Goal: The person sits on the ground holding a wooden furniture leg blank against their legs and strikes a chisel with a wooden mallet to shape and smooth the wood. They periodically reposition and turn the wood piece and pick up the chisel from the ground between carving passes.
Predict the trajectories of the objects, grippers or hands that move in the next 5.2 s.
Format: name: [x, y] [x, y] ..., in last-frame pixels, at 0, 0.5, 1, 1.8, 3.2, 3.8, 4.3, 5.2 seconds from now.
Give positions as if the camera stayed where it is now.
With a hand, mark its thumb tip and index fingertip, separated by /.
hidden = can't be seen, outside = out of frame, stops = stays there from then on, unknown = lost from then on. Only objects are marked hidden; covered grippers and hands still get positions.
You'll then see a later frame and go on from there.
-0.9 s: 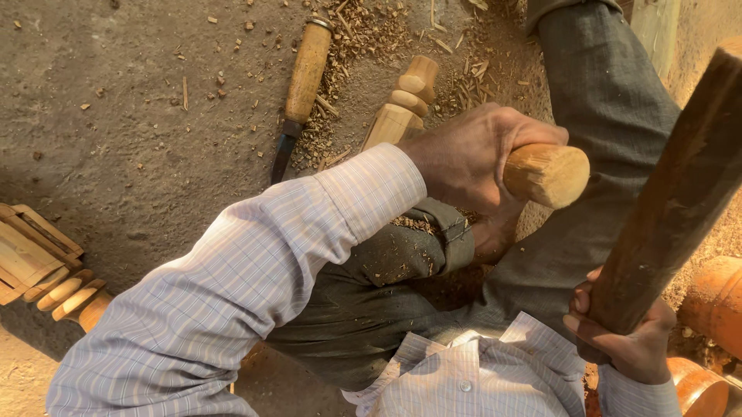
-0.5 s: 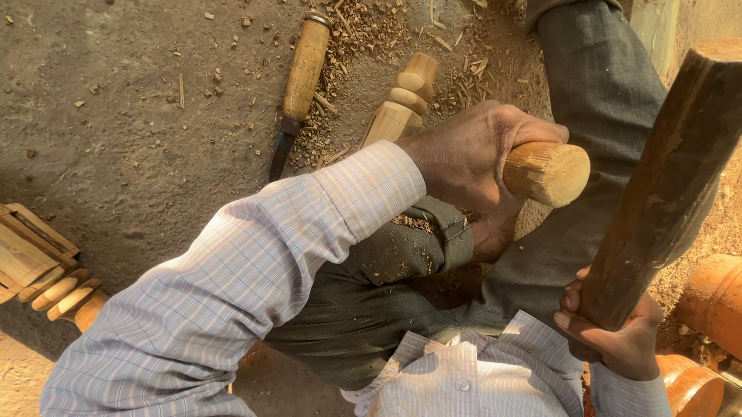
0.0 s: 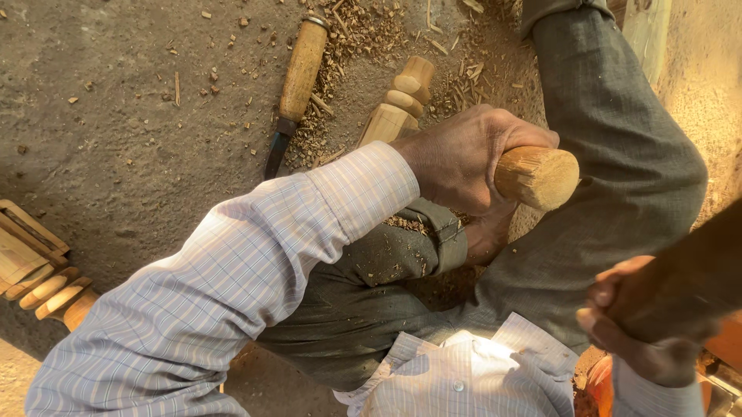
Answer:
chisel with thick round wooden handle: [527, 176] [523, 165] [536, 167] [548, 166] [513, 170] [424, 181] [431, 159] [466, 142]
long wooden club mallet: [690, 276] [682, 231] [707, 232] [686, 212] outside [476, 165] [548, 121] outside
left hand: [502, 205]/[538, 176] [500, 197]/[533, 173] [519, 195]/[559, 165] [520, 204]/[572, 163] [506, 222]/[558, 172] [449, 204]/[478, 163] [437, 195]/[448, 161] [458, 172]/[478, 157]
right hand: [578, 307]/[607, 278] [598, 278]/[629, 258] [603, 291]/[633, 267] [590, 291]/[617, 270] [594, 280]/[623, 234] [558, 281]/[587, 234] [568, 277]/[609, 237] [583, 268]/[611, 238]

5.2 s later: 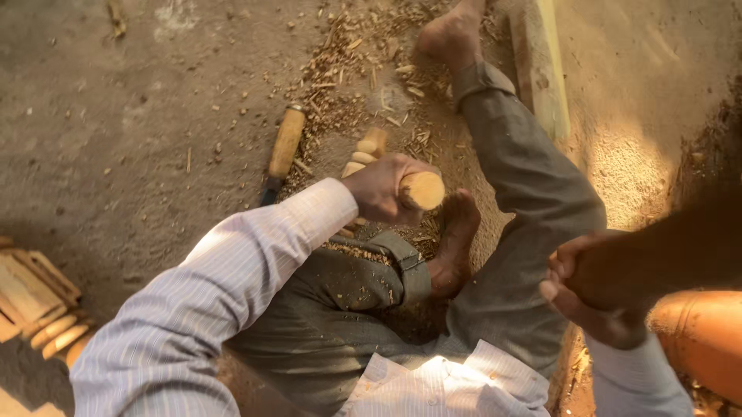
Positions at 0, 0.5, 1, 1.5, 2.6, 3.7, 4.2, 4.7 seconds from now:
chisel with thick round wooden handle: [419, 190] [421, 188] [412, 192] [403, 196] [391, 212] [454, 192] [453, 194] [461, 200]
long wooden club mallet: [672, 253] [669, 235] [452, 196] [485, 184] [503, 237] [523, 232] [521, 233] [530, 229]
left hand: [415, 215]/[430, 201] [415, 215]/[431, 197] [415, 210]/[434, 179] [406, 224]/[416, 205] [411, 230]/[409, 207] [459, 214]/[468, 192] [461, 217]/[469, 193] [466, 223]/[480, 190]
right hand: [523, 284]/[537, 254] [512, 281]/[528, 253] [512, 287]/[519, 249] [508, 296]/[522, 251] [500, 329]/[514, 298] [505, 328]/[521, 299] [504, 330]/[521, 300] [510, 329]/[524, 292]

